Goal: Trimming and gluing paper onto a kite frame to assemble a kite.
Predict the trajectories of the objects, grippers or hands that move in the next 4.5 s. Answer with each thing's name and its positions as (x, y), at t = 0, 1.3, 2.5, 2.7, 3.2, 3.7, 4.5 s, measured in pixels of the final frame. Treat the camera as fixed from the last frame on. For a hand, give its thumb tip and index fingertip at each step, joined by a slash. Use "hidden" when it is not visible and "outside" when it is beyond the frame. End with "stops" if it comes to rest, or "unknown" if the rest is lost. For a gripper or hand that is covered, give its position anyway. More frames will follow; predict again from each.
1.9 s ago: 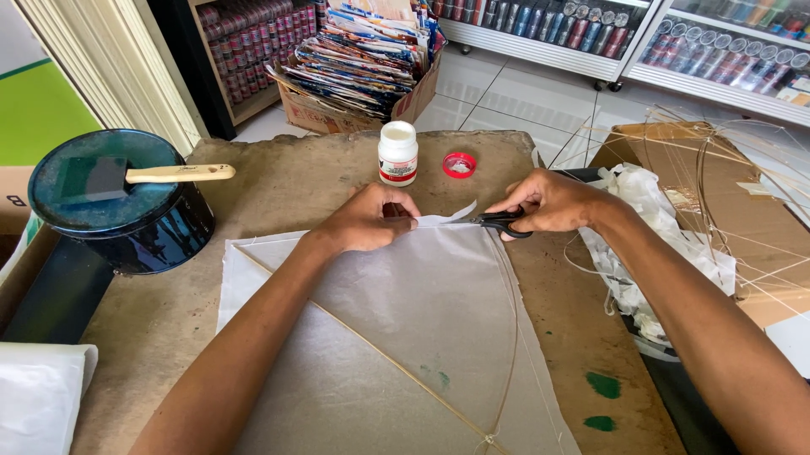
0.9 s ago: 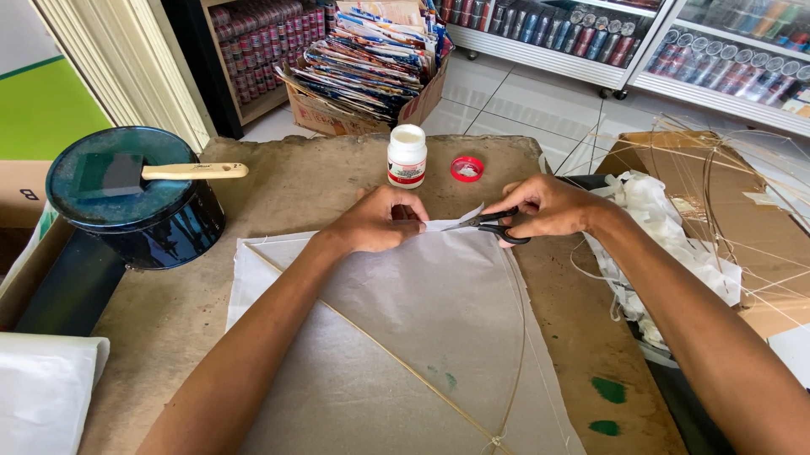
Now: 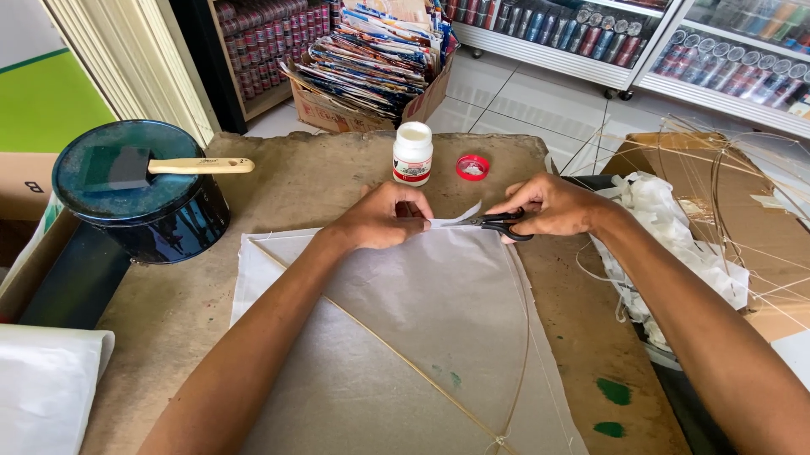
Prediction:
black-handled scissors: (492, 222) (484, 223) (479, 223) (477, 224) (474, 224) stops
left hand: (424, 227)/(432, 224) (421, 229)/(428, 221) (411, 226)/(420, 222) stops
right hand: (508, 241)/(484, 214) (502, 242)/(480, 217) (494, 240)/(470, 212) (493, 243)/(470, 215) (487, 247)/(464, 221) stops

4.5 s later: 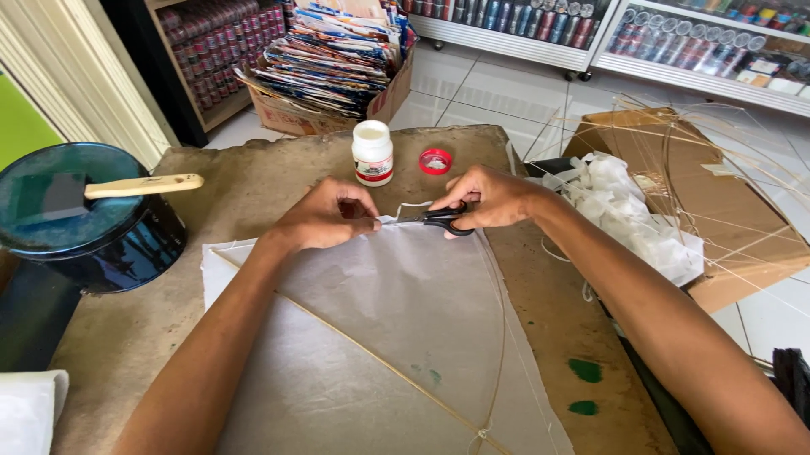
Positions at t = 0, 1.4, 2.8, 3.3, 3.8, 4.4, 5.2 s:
black-handled scissors: (435, 219) (444, 217) (428, 223) (426, 223) (425, 222) (421, 221) (418, 222)
left hand: (374, 229)/(378, 222) (363, 231)/(361, 229) (365, 231)/(368, 229) (365, 230)/(366, 228) (365, 229)/(368, 227) (350, 227)/(359, 220) (351, 229)/(361, 222)
right hand: (452, 241)/(429, 213) (460, 237)/(437, 213) (442, 243)/(421, 214) (443, 242)/(419, 217) (439, 241)/(415, 215) stops

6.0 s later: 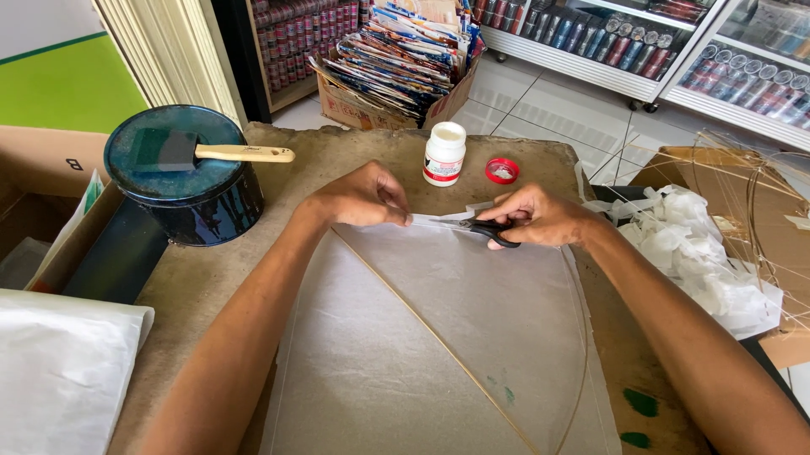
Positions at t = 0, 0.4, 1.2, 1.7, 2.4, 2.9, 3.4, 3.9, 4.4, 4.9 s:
black-handled scissors: (477, 226) (472, 227) (469, 226) (466, 225) (466, 225) (464, 226) (461, 227) (457, 226) stops
left hand: (414, 221)/(417, 215) (414, 223)/(419, 217) (418, 224)/(420, 218) (417, 224)/(420, 217) (400, 217)/(405, 212) stops
right hand: (495, 250)/(474, 219) (487, 253)/(466, 219) (484, 250)/(462, 219) (478, 254)/(456, 220) (480, 249)/(459, 217) (476, 253)/(454, 219) (472, 253)/(451, 220) (471, 253)/(450, 222) stops

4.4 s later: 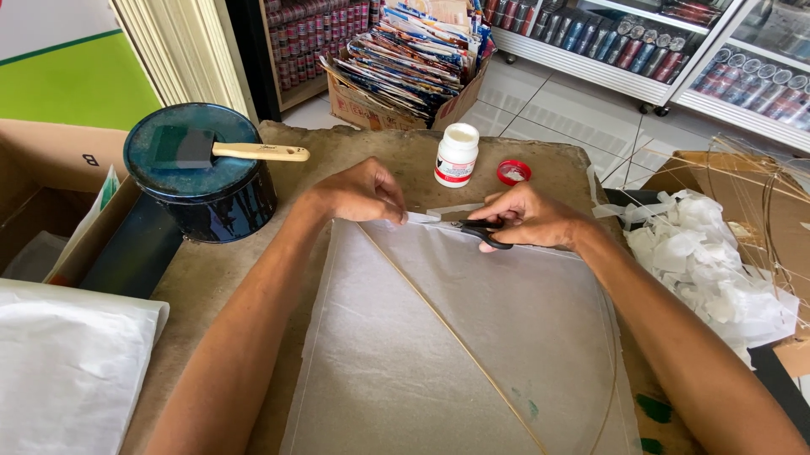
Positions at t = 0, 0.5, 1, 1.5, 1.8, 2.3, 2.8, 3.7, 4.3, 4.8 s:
white paper kite with bamboo frame: (462, 345) (461, 344) (465, 344) (467, 344) (468, 345) (471, 344) (472, 344) (475, 343) stops
left hand: (406, 220)/(415, 213) (409, 221)/(416, 212) (404, 217)/(412, 212) (407, 217)/(413, 211) (409, 218)/(413, 210) (408, 218)/(415, 212) (409, 218)/(415, 211) (400, 214)/(406, 212) (401, 213)/(404, 212) (393, 203)/(399, 203)
right hand: (483, 253)/(462, 221) (477, 253)/(457, 220) (478, 253)/(460, 221) (479, 251)/(460, 219) (478, 249)/(459, 221) (473, 250)/(455, 221) (469, 252)/(451, 220) (474, 247)/(455, 218) (464, 248)/(447, 219) (470, 244)/(453, 215)

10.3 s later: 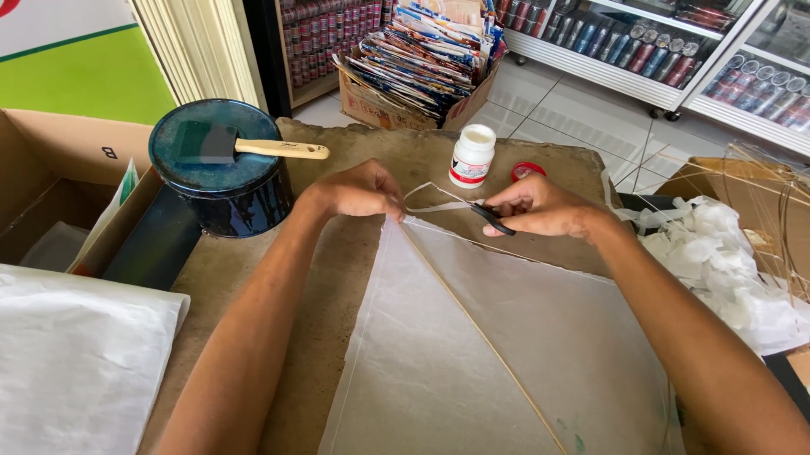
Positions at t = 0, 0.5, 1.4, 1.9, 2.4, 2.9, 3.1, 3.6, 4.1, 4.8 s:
black-handled scissors: (485, 212) (506, 228) (571, 204) (592, 216) (632, 217) stops
white paper kite with bamboo frame: (494, 348) (494, 366) stops
thin strip of white paper: (434, 196) (458, 202) (459, 201) (543, 189) (591, 181) (636, 203) (667, 222) (743, 206) hidden hidden
left hand: (406, 218)/(409, 216) (426, 213)/(420, 189) (429, 199)/(435, 200) (531, 179)/(543, 171) (602, 162)/(611, 146) (642, 200)/(640, 185) (667, 199)/(670, 186) (744, 204)/(776, 184) (678, 201)/(704, 191) (563, 221)/(562, 208)
right hand: (486, 235)/(474, 212) (515, 255)/(504, 222) (558, 214)/(573, 193) (554, 217)/(579, 191) (590, 179)/(589, 147) (648, 196)/(638, 186) (684, 225)/(669, 205) (736, 197)/(731, 184) (726, 224)/(691, 209) (571, 239)/(567, 241)

